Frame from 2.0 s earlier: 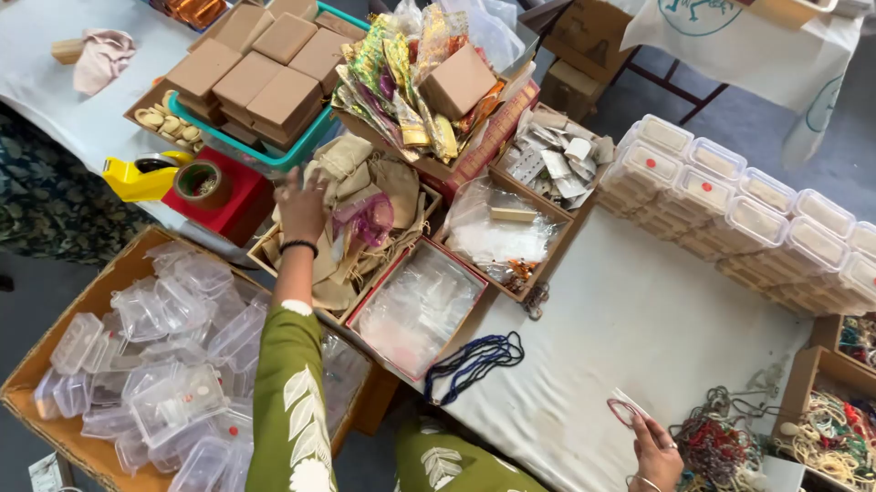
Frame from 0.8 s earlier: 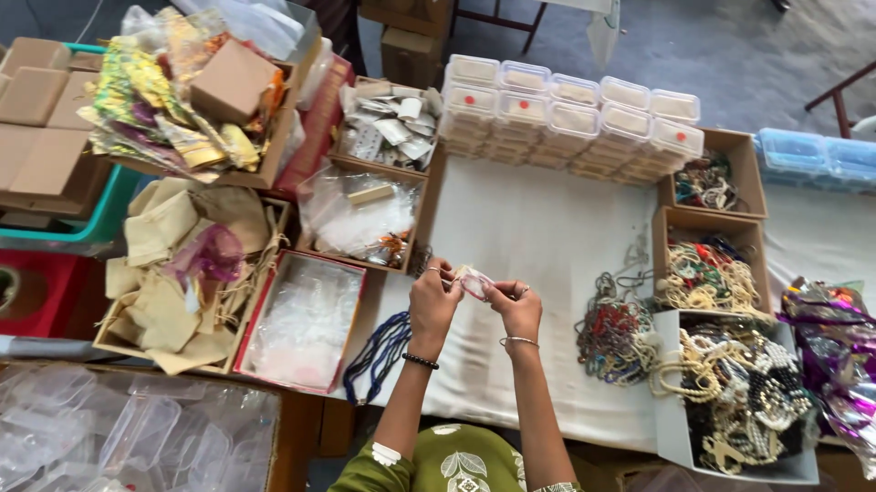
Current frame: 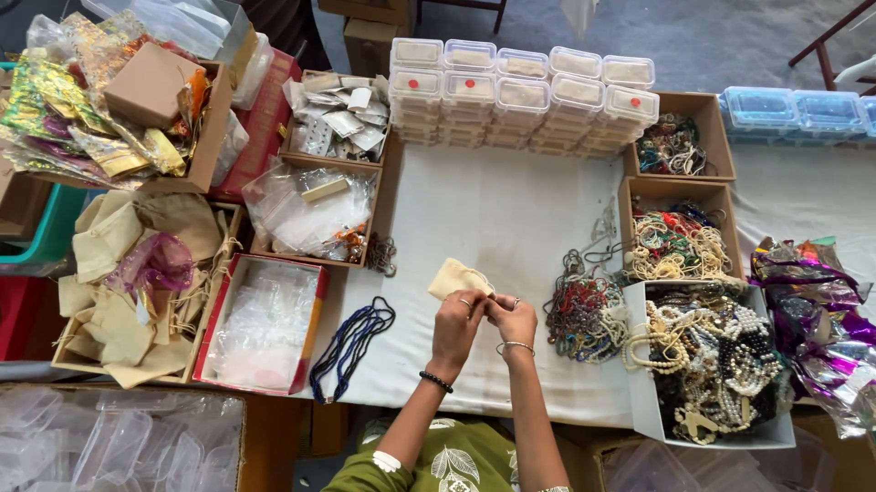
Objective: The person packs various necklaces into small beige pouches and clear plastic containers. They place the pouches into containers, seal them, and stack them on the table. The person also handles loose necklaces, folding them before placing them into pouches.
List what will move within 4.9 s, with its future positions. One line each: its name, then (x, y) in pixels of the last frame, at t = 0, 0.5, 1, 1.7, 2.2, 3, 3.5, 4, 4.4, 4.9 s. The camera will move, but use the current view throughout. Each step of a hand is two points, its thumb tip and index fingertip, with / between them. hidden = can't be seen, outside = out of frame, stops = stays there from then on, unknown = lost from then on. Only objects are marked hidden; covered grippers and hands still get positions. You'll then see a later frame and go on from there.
beige drawstring pouch: (457, 280) (471, 289) (480, 299) (478, 305) (477, 297) (480, 317) (487, 319) (480, 324) (473, 313) (475, 320)
left hand: (484, 302)/(481, 296) (465, 289)/(452, 286) (472, 299)/(470, 296) (459, 315)/(462, 311) (473, 324)/(475, 318) (473, 325)/(475, 322) (475, 311)/(461, 303) (475, 310)/(479, 313) (293, 398)/(310, 396) (242, 405)/(248, 398)
right hand: (487, 298)/(488, 295) (491, 304)/(490, 297) (496, 332)/(500, 331) (497, 309)/(498, 304) (487, 333)/(483, 324) (492, 322)/(491, 318) (497, 316)/(504, 309) (491, 327)/(486, 318) (480, 314)/(480, 305) (477, 315)/(485, 306)

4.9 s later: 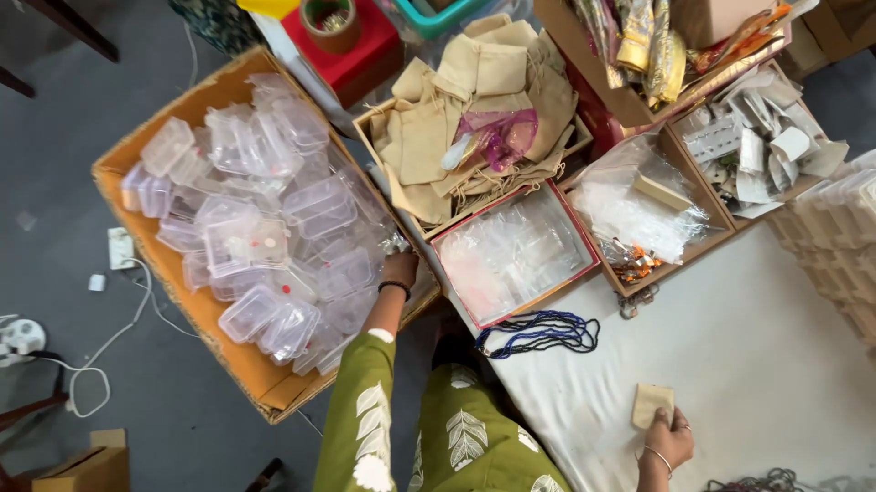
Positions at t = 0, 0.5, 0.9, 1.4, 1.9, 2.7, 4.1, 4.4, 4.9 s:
beige drawstring pouch: (653, 406) (654, 412) (650, 407) (652, 398) (650, 397) (642, 424) (653, 447) (643, 456) (660, 411)
clear plastic container with red dot: hidden hidden hidden (404, 267) (547, 317) (651, 403) (678, 389) (687, 394) (671, 399)
left hand: (412, 265)/(417, 262) (406, 273)/(400, 273) (402, 285)/(405, 268) (405, 281)/(408, 252) (533, 354)/(562, 326) (637, 386)/(668, 384) (677, 383)/(683, 376) (677, 372)/(684, 340) (641, 412)/(656, 376)
right hand: (663, 407)/(674, 406) (663, 413)/(678, 415) (659, 412)/(674, 413) (661, 402)/(673, 404) (662, 405)/(660, 400) (655, 430)/(659, 421) (662, 451)/(689, 414) (654, 463)/(672, 427) (674, 409)/(683, 397)

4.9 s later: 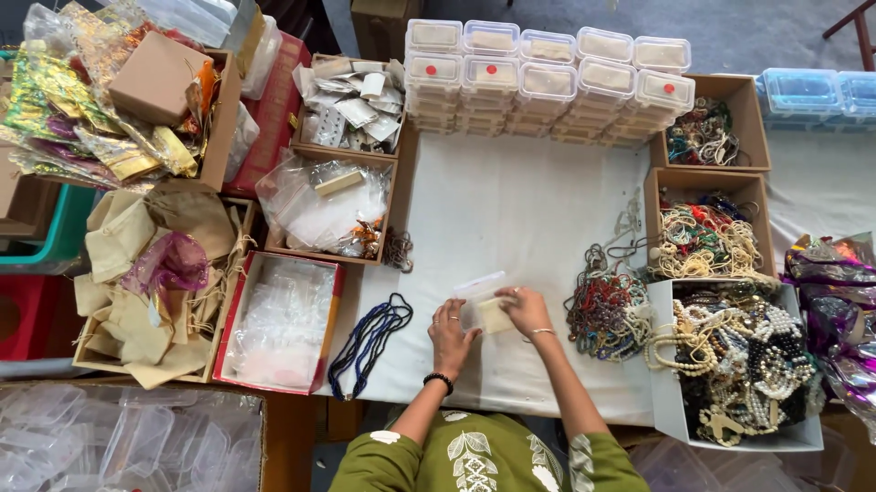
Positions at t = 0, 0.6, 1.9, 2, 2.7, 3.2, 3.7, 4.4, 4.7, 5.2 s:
beige drawstring pouch: (494, 316) (477, 306) hidden hidden hidden hidden hidden hidden hidden hidden
clear plastic container with red dot: (486, 303) (474, 298) (474, 312) (475, 313) (482, 315) (479, 316) (463, 189) (433, 34) stops
left hand: (480, 331)/(461, 300) (469, 338)/(475, 314) (462, 350)/(464, 326) (463, 346)/(465, 327) (463, 339)/(462, 329) (461, 338)/(458, 331) (427, 208)/(428, 197) (411, 72)/(409, 58) (412, 81)/(402, 62) (477, 343)/(479, 315)
right hand: (500, 305)/(497, 292) (479, 300)/(495, 285) (493, 330)/(491, 304) (494, 330)/(491, 305) (492, 331)/(490, 309) (489, 333)/(488, 311) (494, 321)/(497, 298) (491, 333)/(492, 312) stops

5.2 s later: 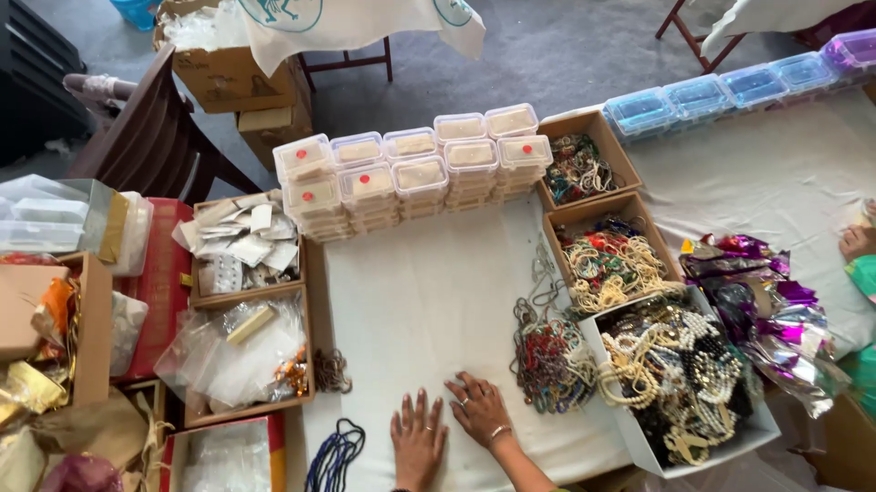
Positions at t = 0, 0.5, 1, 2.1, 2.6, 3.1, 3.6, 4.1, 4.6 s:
cream bead necklace with white tag: hidden hidden hidden (572, 249) (576, 251) (585, 247) (547, 266) (442, 343) (429, 348)
left hand: (445, 426)/(438, 396) (438, 426)/(433, 397) (435, 422)/(431, 394) (428, 337)/(421, 314) (372, 361)/(364, 344) (357, 381)/(350, 365) (413, 355)/(404, 330) (411, 341)/(417, 341) (360, 351)/(376, 349)
right hand: (451, 407)/(447, 384) (573, 271)/(568, 258) (595, 248)/(583, 246) (572, 267)/(572, 246) (573, 267)/(571, 262) (577, 267)/(579, 258) (553, 250)/(547, 246) (461, 325)/(459, 312) (480, 348)/(480, 332)

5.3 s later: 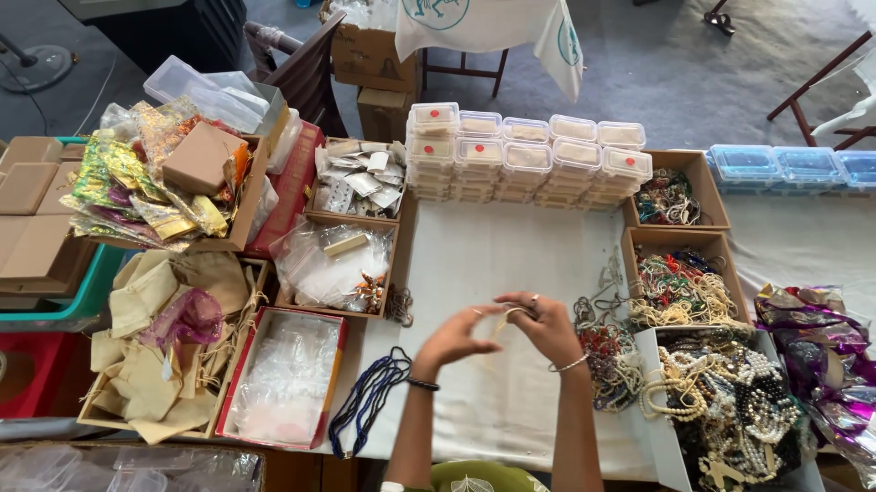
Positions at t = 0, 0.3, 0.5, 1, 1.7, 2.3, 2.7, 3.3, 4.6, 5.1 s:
cream bead necklace with white tag: (502, 323) (515, 306) (512, 304) (501, 300) (506, 318) (502, 325) (511, 324) (491, 337) (514, 334) (512, 317)
left hand: (499, 348)/(500, 309) (479, 317)/(485, 321) (465, 309)/(465, 310) (449, 291)/(443, 285) (497, 311)/(497, 305) (482, 297)/(506, 303) (501, 310)/(515, 346) (491, 323)/(499, 335) (494, 297)/(533, 321) (500, 302)/(514, 328)
right hand: (512, 309)/(502, 296) (557, 298)/(548, 285) (561, 306)/(560, 296) (573, 312)/(576, 304) (493, 320)/(492, 292) (500, 317)/(498, 298) (517, 302)/(516, 289) (489, 319)/(486, 306) (519, 301)/(518, 290) (533, 311)/(529, 295)

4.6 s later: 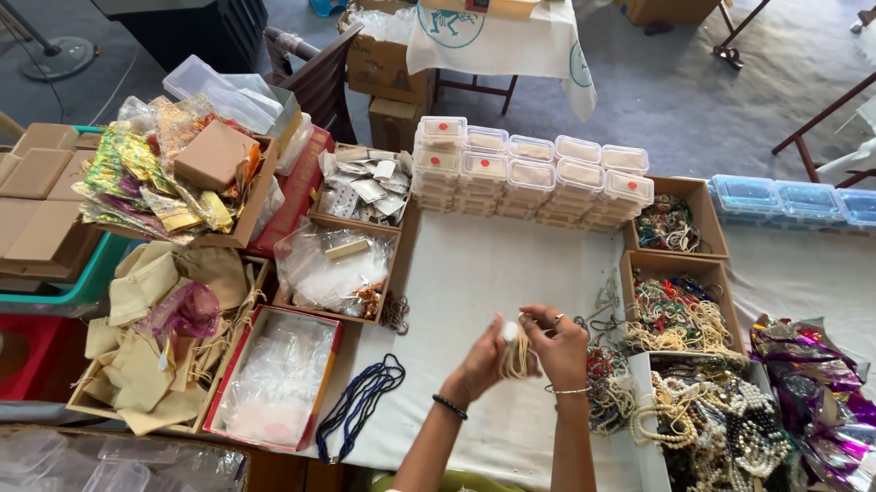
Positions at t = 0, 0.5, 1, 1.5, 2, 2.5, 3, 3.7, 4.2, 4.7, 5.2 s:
cream bead necklace with white tag: (516, 353) (514, 334) (501, 333) (490, 331) (495, 334) (499, 328) (507, 324) (508, 316) (508, 316) (510, 315) (502, 317)
left hand: (497, 314)/(536, 340) (502, 319)/(516, 345) (469, 317)/(490, 320) (454, 313)/(472, 313) (450, 313)/(466, 313) (444, 314)/(453, 329) (448, 312)/(459, 317) (456, 311)/(456, 305) stops
right hand: (522, 320)/(522, 308) (535, 330)/(532, 314) (531, 322)/(536, 308) (528, 328)/(529, 315) (535, 324)/(536, 314) (539, 321)/(542, 315) (553, 330)/(556, 316) (559, 324)/(559, 312) (564, 315)/(565, 305) (564, 313)/(566, 307) (552, 321)/(553, 310)

